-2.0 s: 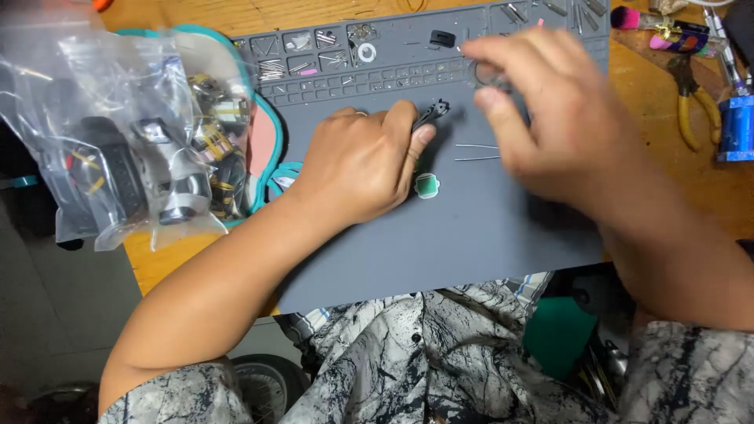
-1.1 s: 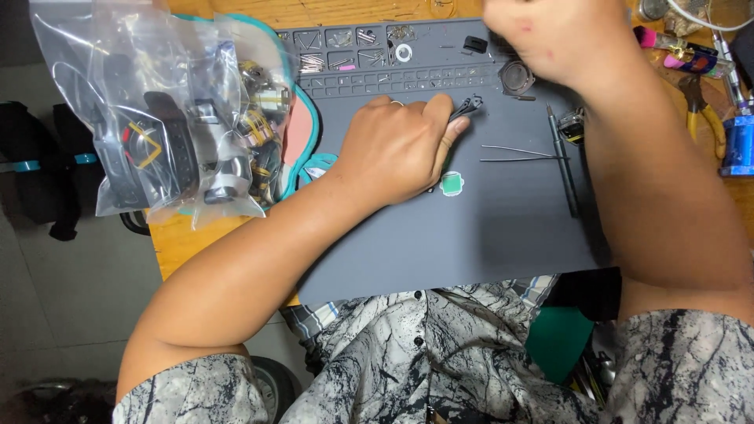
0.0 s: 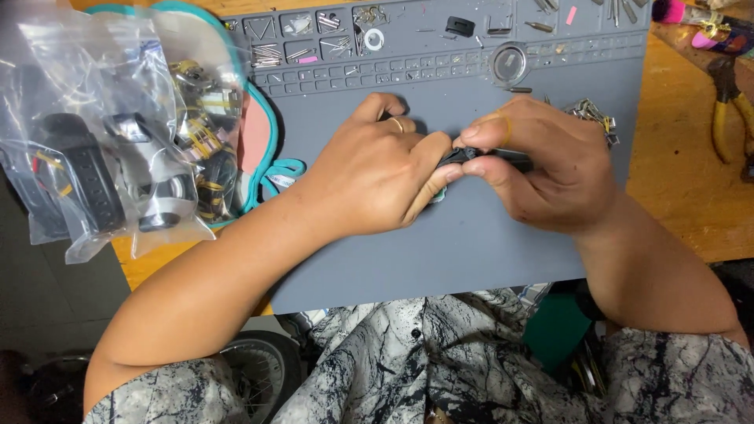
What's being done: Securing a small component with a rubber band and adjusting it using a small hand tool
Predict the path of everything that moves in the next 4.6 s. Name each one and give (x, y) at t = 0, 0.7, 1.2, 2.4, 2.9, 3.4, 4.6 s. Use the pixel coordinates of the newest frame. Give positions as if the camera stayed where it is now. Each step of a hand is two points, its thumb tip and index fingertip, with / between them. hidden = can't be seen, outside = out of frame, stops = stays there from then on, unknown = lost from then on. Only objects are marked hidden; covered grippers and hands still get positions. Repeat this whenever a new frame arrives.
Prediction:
black watch strap bundle: (455, 157) (461, 165) (445, 133) (436, 125) (436, 128) (465, 202) (438, 146)
yellow rubber band: (501, 130) (463, 159) (448, 158) (460, 145) (467, 147) (476, 195) (457, 166)
left hand: (463, 171)/(427, 158) (429, 161)/(424, 166) (437, 143)/(439, 122) (446, 134)/(446, 155) (446, 139)/(448, 175) (465, 220)/(452, 225) (443, 165)/(446, 202)
right hand: (473, 156)/(478, 140) (454, 222)/(460, 194) (445, 218)/(468, 193) (495, 177)/(490, 188) (555, 173)/(555, 202) (524, 133)/(543, 164) (505, 189)/(487, 194)

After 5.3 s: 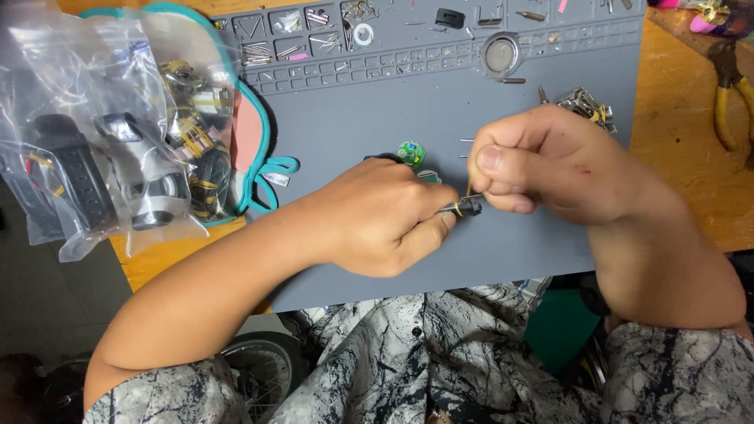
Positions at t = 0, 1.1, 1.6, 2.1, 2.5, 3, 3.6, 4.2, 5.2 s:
black watch strap bundle: (457, 208) (456, 213) (428, 138) (449, 185) (432, 141) (425, 134) (447, 182) (440, 156) (438, 160)
yellow rubber band: (464, 200) (459, 201) (436, 153) (450, 175) (440, 151) (438, 161) (451, 177) (444, 167) (442, 166)
left hand: (449, 221)/(419, 221) (448, 222)/(419, 215) (430, 150)/(426, 185) (444, 206)/(416, 209) (431, 158)/(431, 190) (424, 150)/(424, 187) (443, 197)/(412, 205) (438, 169)/(425, 195) (436, 174)/(423, 201)
right hand: (482, 160)/(497, 192) (514, 156)/(482, 172) (482, 240)/(452, 184) (504, 165)/(482, 120) (483, 190)/(486, 197) (504, 253)/(496, 252) (518, 156)/(512, 100) (499, 214)/(489, 233) (484, 200)/(480, 221)

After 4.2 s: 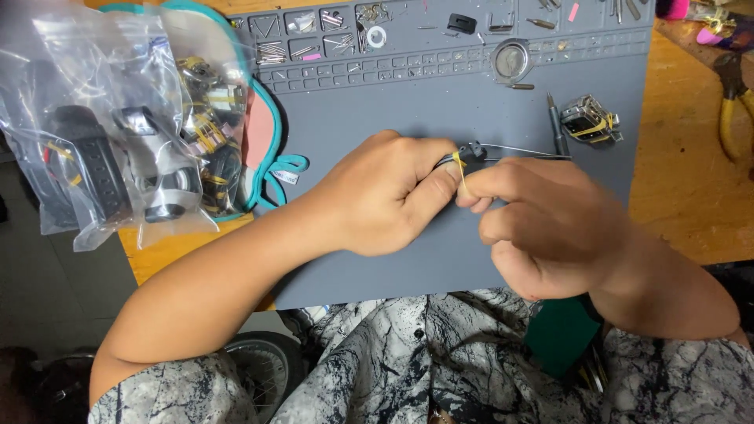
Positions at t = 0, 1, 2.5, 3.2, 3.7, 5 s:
black watch strap bundle: (456, 158) (455, 162) (474, 214) (465, 172) (460, 165) (445, 127)
yellow rubber band: (459, 168) (458, 168) (495, 199) (463, 174) (454, 183) (451, 156)
left hand: (454, 170)/(439, 196) (453, 175)/(438, 202) (471, 231)/(428, 229) (458, 184)/(429, 182) (424, 186)/(421, 183) (450, 138)/(467, 139)
right hand: (513, 217)/(502, 235) (498, 202)/(493, 222) (577, 157)/(542, 111) (525, 218)/(539, 195) (522, 225)/(485, 234) (473, 258)/(468, 231)

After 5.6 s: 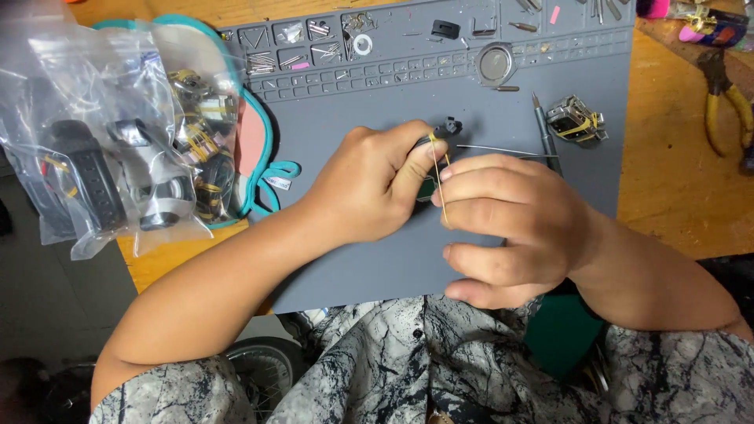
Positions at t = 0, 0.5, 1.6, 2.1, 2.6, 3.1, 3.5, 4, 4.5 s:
black watch strap bundle: (435, 135) (424, 159) (438, 141) (448, 157) (444, 178) (443, 164) (445, 178) (452, 201) (471, 166)
yellow rubber band: (437, 167) (443, 169) (441, 154) (445, 182) (455, 197) (450, 186) (455, 193) (449, 195) (467, 164)
left hand: (438, 145)/(417, 167) (422, 168)/(435, 167) (438, 154)/(422, 158) (451, 165)/(430, 186) (442, 189)/(444, 221) (439, 177)/(443, 203) (440, 197)/(448, 219) (427, 178)/(443, 175) (425, 156)/(430, 148)
right hand: (452, 294)/(453, 258) (541, 183)/(538, 180) (463, 224)/(462, 213) (480, 271)/(476, 276) (510, 306)/(503, 275) (478, 305)/(474, 272) (535, 256)/(514, 242) (570, 137)/(522, 115) (526, 256)/(500, 153)

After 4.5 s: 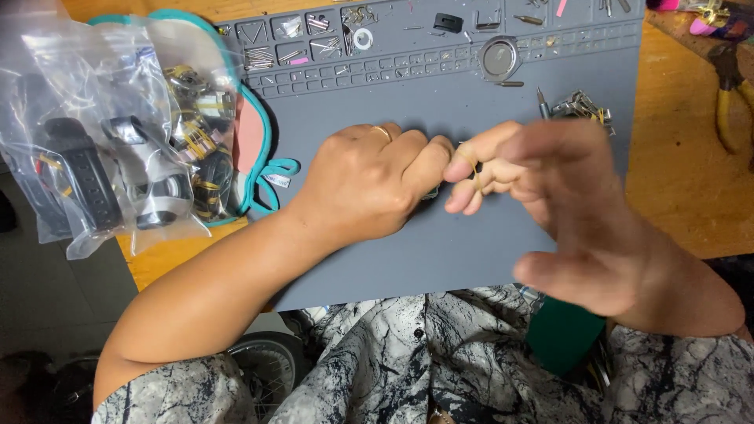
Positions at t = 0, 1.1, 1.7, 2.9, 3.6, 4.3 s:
black watch strap bundle: (475, 168) (447, 144) (442, 165) (457, 195) (445, 157) (434, 125)
yellow rubber band: (471, 168) (447, 149) (442, 172) (452, 190) (469, 152) (448, 137)
left hand: (428, 159)/(434, 150) (439, 160)/(424, 171) (435, 180)/(426, 182) (427, 168)/(448, 165) (415, 154)/(420, 149) (403, 146)/(405, 149)
right hand: (530, 264)/(504, 159) (462, 180)/(469, 177) (470, 204)/(481, 209) (680, 190)/(600, 9) (468, 182)/(494, 106) (465, 188)/(493, 103)

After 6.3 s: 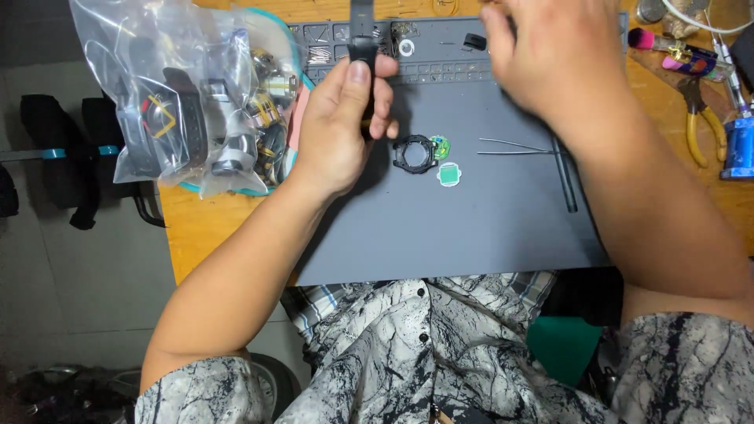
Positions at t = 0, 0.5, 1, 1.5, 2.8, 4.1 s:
black watch strap bundle: (362, 49) (402, 72) (411, 88) (439, 120) (446, 174) (429, 141)
yellow rubber band: hidden hidden hidden (460, 122) (462, 177) (440, 160)
left hand: (360, 65)/(395, 66) (397, 87)/(428, 87) (407, 110)/(432, 108) (432, 137)/(454, 147) (433, 180)/(439, 204) (428, 156)/(437, 123)

